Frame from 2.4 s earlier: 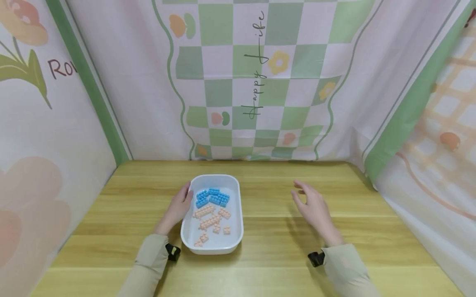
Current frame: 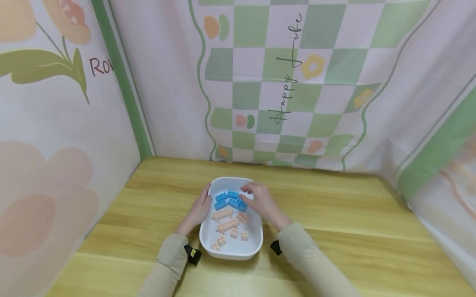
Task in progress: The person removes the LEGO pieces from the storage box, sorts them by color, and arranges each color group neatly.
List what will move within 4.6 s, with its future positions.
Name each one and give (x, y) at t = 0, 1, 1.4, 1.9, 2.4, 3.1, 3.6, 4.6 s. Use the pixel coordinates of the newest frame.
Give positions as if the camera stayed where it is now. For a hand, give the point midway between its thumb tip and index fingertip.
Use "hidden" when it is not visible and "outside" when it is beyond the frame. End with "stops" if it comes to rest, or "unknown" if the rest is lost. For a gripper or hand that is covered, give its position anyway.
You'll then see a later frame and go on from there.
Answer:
blue LEGO brick: (234, 203) (234, 204) (235, 204) (235, 205) (235, 205) (235, 197) (238, 192) (259, 185)
right hand: (250, 193) (244, 204) (245, 206) (246, 208) (246, 207) (245, 196) (248, 194) (269, 186)

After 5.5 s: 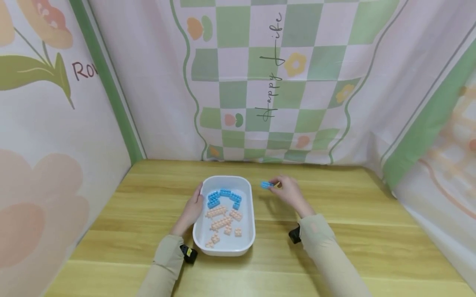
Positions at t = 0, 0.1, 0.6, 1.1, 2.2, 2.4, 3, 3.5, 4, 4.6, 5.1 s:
blue LEGO brick: (267, 185) (268, 186) (271, 192) (269, 196) stops
right hand: (279, 185) (280, 187) (282, 192) (281, 196) (279, 199) (279, 198) (280, 193) (266, 185) (248, 186) (237, 188) (232, 191)

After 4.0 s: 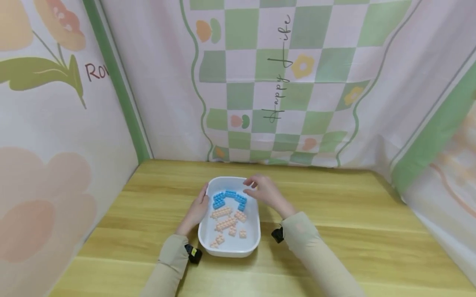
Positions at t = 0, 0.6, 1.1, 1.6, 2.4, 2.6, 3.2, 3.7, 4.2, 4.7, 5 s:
blue LEGO brick: (219, 205) (219, 205) (219, 205) (219, 205) (218, 204) (219, 204) (221, 204) (221, 204) (222, 204) (224, 200) (229, 197)
right hand: (254, 188) (243, 190) (237, 192) (236, 198) (231, 202) (232, 203) (233, 202) (233, 203) (234, 202) (238, 197) (243, 196)

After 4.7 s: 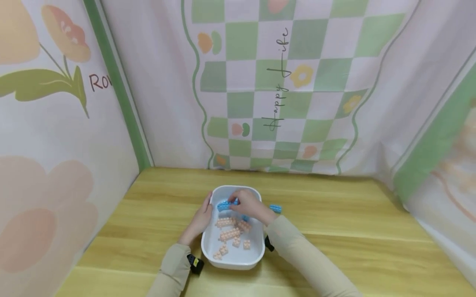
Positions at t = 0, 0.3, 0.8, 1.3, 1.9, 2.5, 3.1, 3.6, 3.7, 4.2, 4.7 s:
blue LEGO brick: (225, 207) (229, 205) (256, 200) (279, 201) (293, 206) (291, 207) stops
right hand: (238, 204) (243, 204) (268, 200) (293, 202) (307, 207) (305, 208) (304, 210) (304, 210) (304, 209) (304, 201) (282, 197)

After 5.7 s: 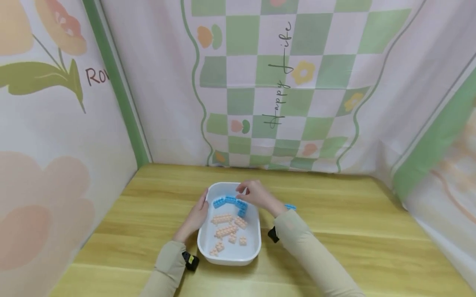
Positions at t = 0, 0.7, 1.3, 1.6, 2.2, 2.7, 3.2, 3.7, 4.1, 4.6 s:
blue LEGO brick: (231, 200) (231, 200) (231, 199) (231, 199) (231, 199) (232, 195) (251, 195) (282, 196) (304, 202) (310, 208)
right hand: (246, 194) (240, 198) (241, 200) (242, 201) (242, 200) (243, 196) (263, 195) (294, 197) (318, 204) (324, 209)

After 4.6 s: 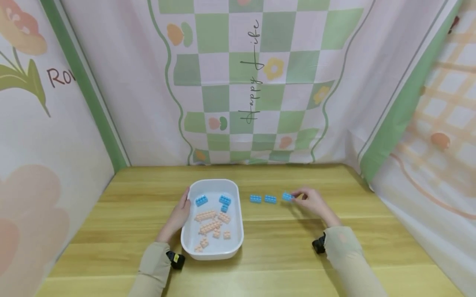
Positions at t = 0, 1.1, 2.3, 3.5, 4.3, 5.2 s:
right hand: (301, 197) (298, 200) (297, 198) (220, 182) (217, 196) (217, 202)

